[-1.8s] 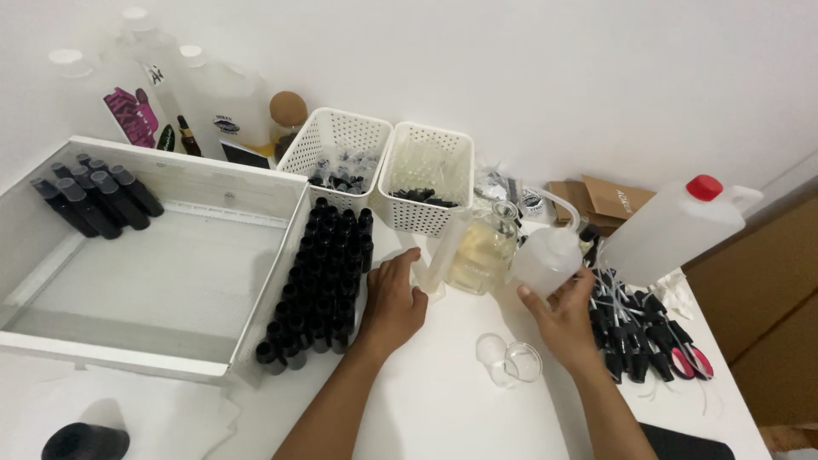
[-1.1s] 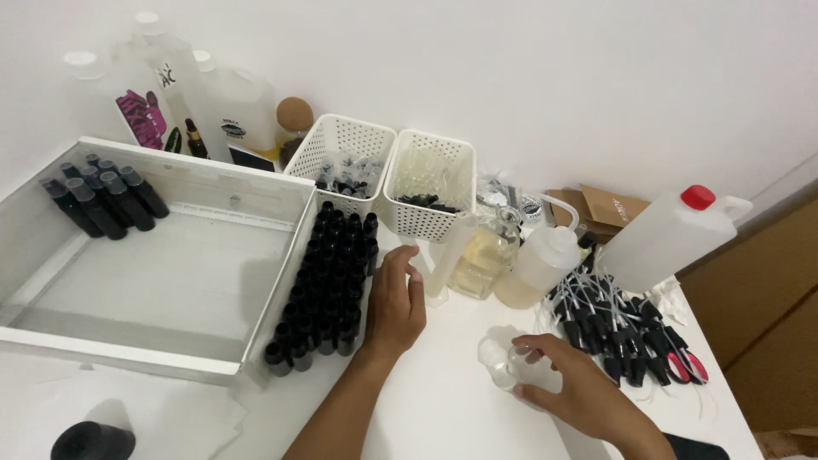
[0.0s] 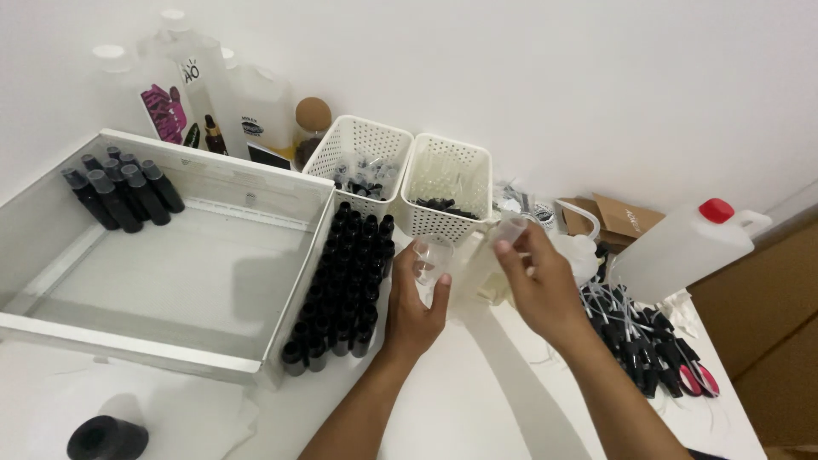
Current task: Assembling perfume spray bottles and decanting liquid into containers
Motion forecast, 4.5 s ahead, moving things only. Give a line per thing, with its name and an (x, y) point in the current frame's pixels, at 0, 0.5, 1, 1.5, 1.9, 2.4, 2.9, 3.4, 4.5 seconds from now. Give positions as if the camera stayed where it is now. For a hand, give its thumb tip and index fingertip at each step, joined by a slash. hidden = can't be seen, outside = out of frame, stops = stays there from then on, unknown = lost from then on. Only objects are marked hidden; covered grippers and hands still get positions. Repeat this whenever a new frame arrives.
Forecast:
small clear glass beaker: (431, 259) (447, 264) stops
clear plastic graduated cylinder: (489, 259) (558, 278) (537, 266) (514, 250) (511, 247) (506, 244) stops
left hand: (444, 278)/(420, 243) (459, 284)/(434, 250) (460, 286)/(436, 252) stops
right hand: (498, 241)/(505, 223) (557, 249)/(537, 238) (524, 248)/(511, 246) (510, 243)/(507, 251) (508, 241)/(506, 246) (503, 238)/(503, 248) (501, 235)/(500, 247) (505, 235)/(508, 250) (507, 230)/(512, 249)

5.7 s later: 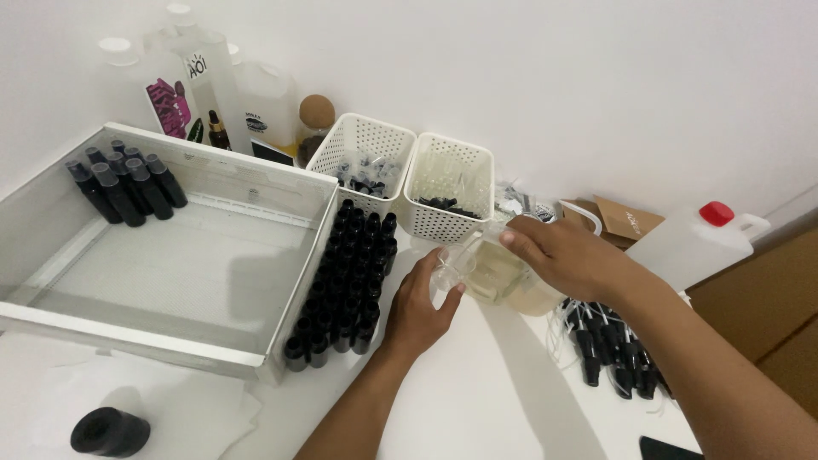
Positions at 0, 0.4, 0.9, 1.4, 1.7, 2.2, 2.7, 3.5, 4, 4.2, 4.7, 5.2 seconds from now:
small clear glass beaker: (454, 266) (454, 266) (452, 268) (449, 266) (447, 267) (430, 261) (432, 263) (504, 278) (553, 269) (557, 269) (562, 280) (567, 280)
clear plastic graduated cylinder: (506, 235) (504, 235) (480, 244) (465, 256) (464, 257) (492, 225) (473, 237) (469, 249) stops
small black bottle: (343, 336) (343, 336) (343, 336) (343, 336) (343, 336) (343, 336) (343, 336) (343, 336) (312, 340) (309, 337) (439, 312) (470, 210)
left hand: (462, 285)/(442, 247) (461, 285)/(441, 248) (460, 283)/(443, 247) (456, 281)/(441, 246) (454, 280)/(440, 244) (444, 278)/(423, 244) (444, 278)/(423, 243) (513, 310)/(491, 264) (314, 360)/(309, 334) (314, 356)/(306, 364) (453, 306)/(440, 292) (480, 197)/(483, 182)
right hand: (507, 228)/(508, 246) (507, 231)/(508, 247) (480, 240)/(494, 257) (463, 258)/(485, 262) (471, 260)/(491, 261) (467, 217)/(472, 203) (470, 238)/(487, 202) (495, 302)/(512, 260) (540, 285)/(554, 254) (544, 284)/(557, 254) (551, 297)/(561, 262) (561, 296)/(569, 260)

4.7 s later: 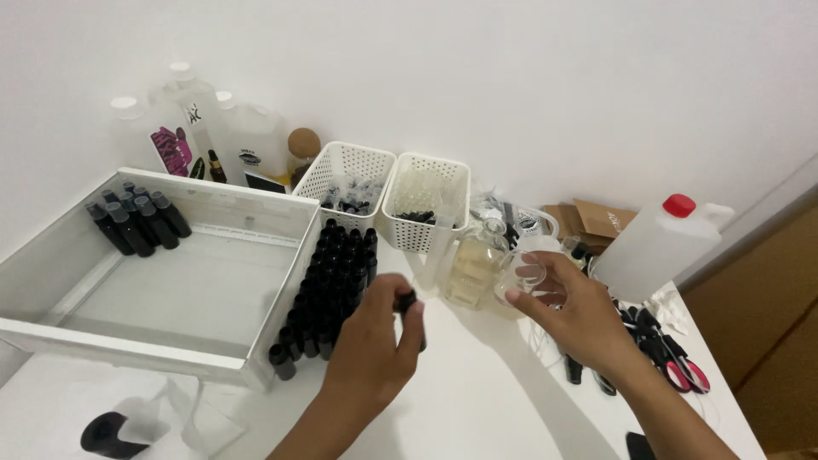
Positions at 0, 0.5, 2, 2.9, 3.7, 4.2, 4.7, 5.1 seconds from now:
small clear glass beaker: (524, 279) (529, 278) (509, 179) (461, 175) (451, 176) stops
small black bottle: (410, 314) (431, 219) (443, 213) (436, 212) stops
left hand: (416, 306)/(407, 295) (432, 206)/(437, 192) (440, 224)/(440, 193) (433, 221)/(434, 192) stops
right hand: (512, 294)/(524, 262) (522, 293)/(533, 260) (503, 201)/(515, 153) (468, 196)/(463, 148) (460, 194)/(450, 147) (461, 193)/(445, 148) stops

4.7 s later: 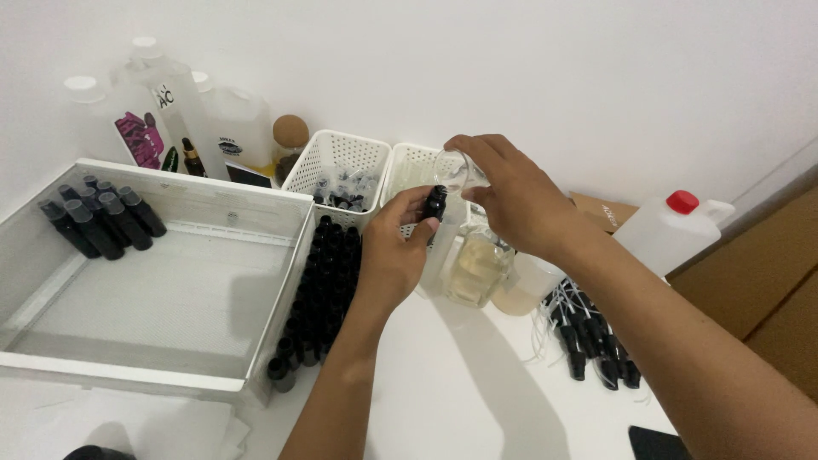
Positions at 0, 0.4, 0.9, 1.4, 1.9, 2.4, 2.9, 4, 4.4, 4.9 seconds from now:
small clear glass beaker: (459, 172) (460, 172) (461, 172) (462, 167) (462, 164) (463, 166) (458, 172) (451, 162) (534, 249) (513, 375)
right hand: (471, 190)/(451, 145) (472, 191)/(452, 144) (474, 189)/(454, 145) (475, 186)/(455, 139) (478, 184)/(454, 138) (479, 185)/(456, 141) (477, 191)/(449, 150) (505, 171)/(432, 164) (508, 276)/(548, 226) (501, 400)/(522, 361)

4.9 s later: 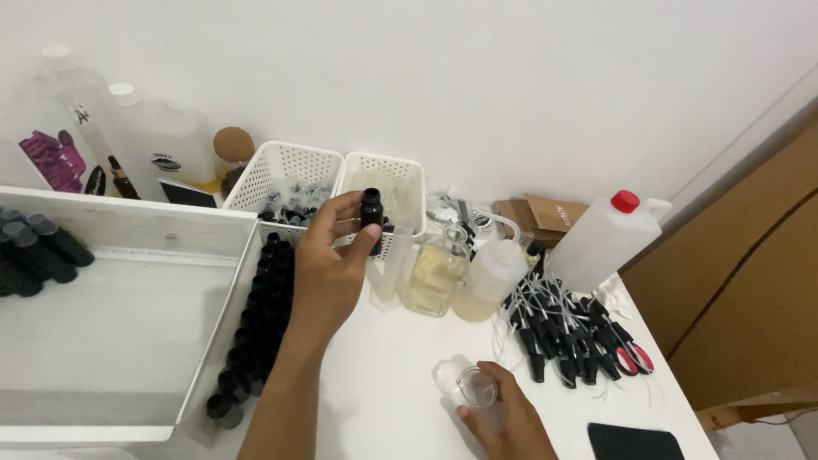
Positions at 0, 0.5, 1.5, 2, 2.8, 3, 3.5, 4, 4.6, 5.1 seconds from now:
small black bottle: (372, 221) (361, 221) (358, 222) (351, 222) (352, 229) (347, 227) (335, 226) (325, 214) (342, 219) (342, 242)
black spray pump with dip tube: (566, 367) (570, 363) (532, 229) (493, 205) (387, 202) (389, 195) (356, 190) (332, 182) (340, 181) (338, 181)
left hand: (372, 230)/(365, 198) (362, 229)/(351, 198) (370, 235)/(361, 206) (365, 232)/(354, 202) (374, 225)/(372, 199) (370, 226)/(364, 199) (349, 205)/(355, 196) (319, 199)/(345, 199) (327, 202)/(355, 204) (338, 209)/(359, 218)
right hand: (462, 409)/(482, 366) (572, 350)/(576, 338) (530, 225)/(531, 211) (498, 209)/(489, 188) (395, 209)/(375, 192) (386, 206)/(389, 192) (343, 180)/(362, 180) (331, 187)/(333, 169) (335, 193)/(338, 193) (324, 189)/(318, 205)

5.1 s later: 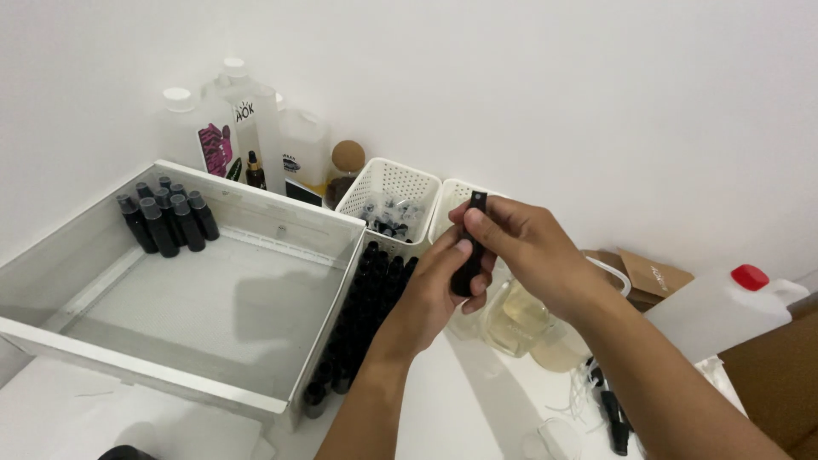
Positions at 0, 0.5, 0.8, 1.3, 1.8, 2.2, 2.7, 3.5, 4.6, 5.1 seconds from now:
small black bottle: (468, 264) (468, 238) (482, 254) (470, 240) (497, 237) (539, 228) (560, 222) (573, 223) (538, 234) (531, 244)
black spray pump with dip tube: (477, 207) (478, 198) (496, 215) (478, 205) (486, 188) (535, 178) (557, 170) (571, 169) (524, 184) (526, 195)
small clear plastic cap: hidden hidden hidden hidden hidden hidden hidden hidden (503, 152) (540, 187)
left hand: (470, 232)/(486, 244) (470, 237)/(483, 232) (497, 258)/(507, 263) (477, 247)/(484, 221) (460, 228)/(448, 209) (421, 192)/(439, 186) (367, 214)/(365, 207) (370, 218)/(365, 208) (502, 127)/(503, 148) (537, 153)/(570, 225)
right hand: (466, 212)/(449, 226) (462, 209)/(459, 213) (484, 221)/(459, 248) (475, 222)/(452, 207) (506, 262)/(521, 241) (548, 254)/(532, 238) (571, 254)/(554, 235) (587, 255)/(566, 235) (558, 260)/(533, 240) (535, 270)/(543, 265)

